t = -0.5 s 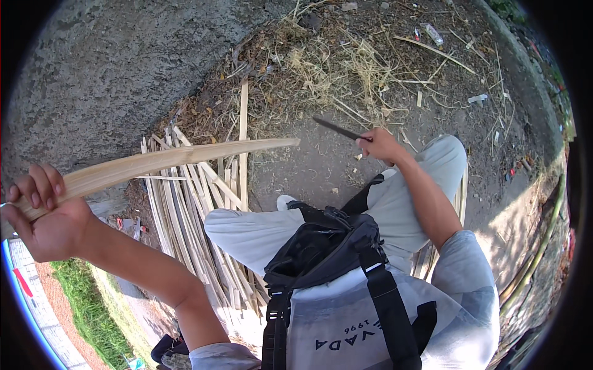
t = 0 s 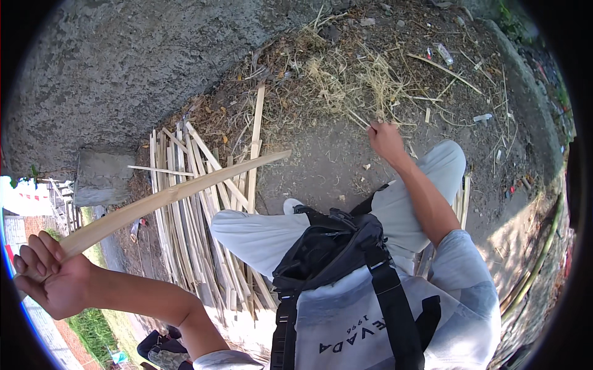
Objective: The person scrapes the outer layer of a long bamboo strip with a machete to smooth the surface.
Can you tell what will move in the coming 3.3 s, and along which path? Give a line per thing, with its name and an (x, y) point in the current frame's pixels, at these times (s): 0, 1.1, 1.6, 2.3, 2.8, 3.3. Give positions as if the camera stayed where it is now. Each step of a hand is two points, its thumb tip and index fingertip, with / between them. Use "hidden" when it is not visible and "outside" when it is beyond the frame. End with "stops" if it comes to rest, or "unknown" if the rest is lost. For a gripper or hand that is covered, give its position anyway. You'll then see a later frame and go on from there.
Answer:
long bamboo strip: (148, 203) (151, 210) (142, 158) (204, 40) (192, 38) (244, 58)
dark-bladed machete: (381, 120) (381, 96) (390, 96) (394, 99) (365, 89) (317, 110)
right hand: (373, 129)/(374, 130) (385, 113)/(386, 122) (384, 116)/(387, 124) (393, 120)/(397, 119) (378, 112)/(382, 120) (321, 120)/(324, 134)

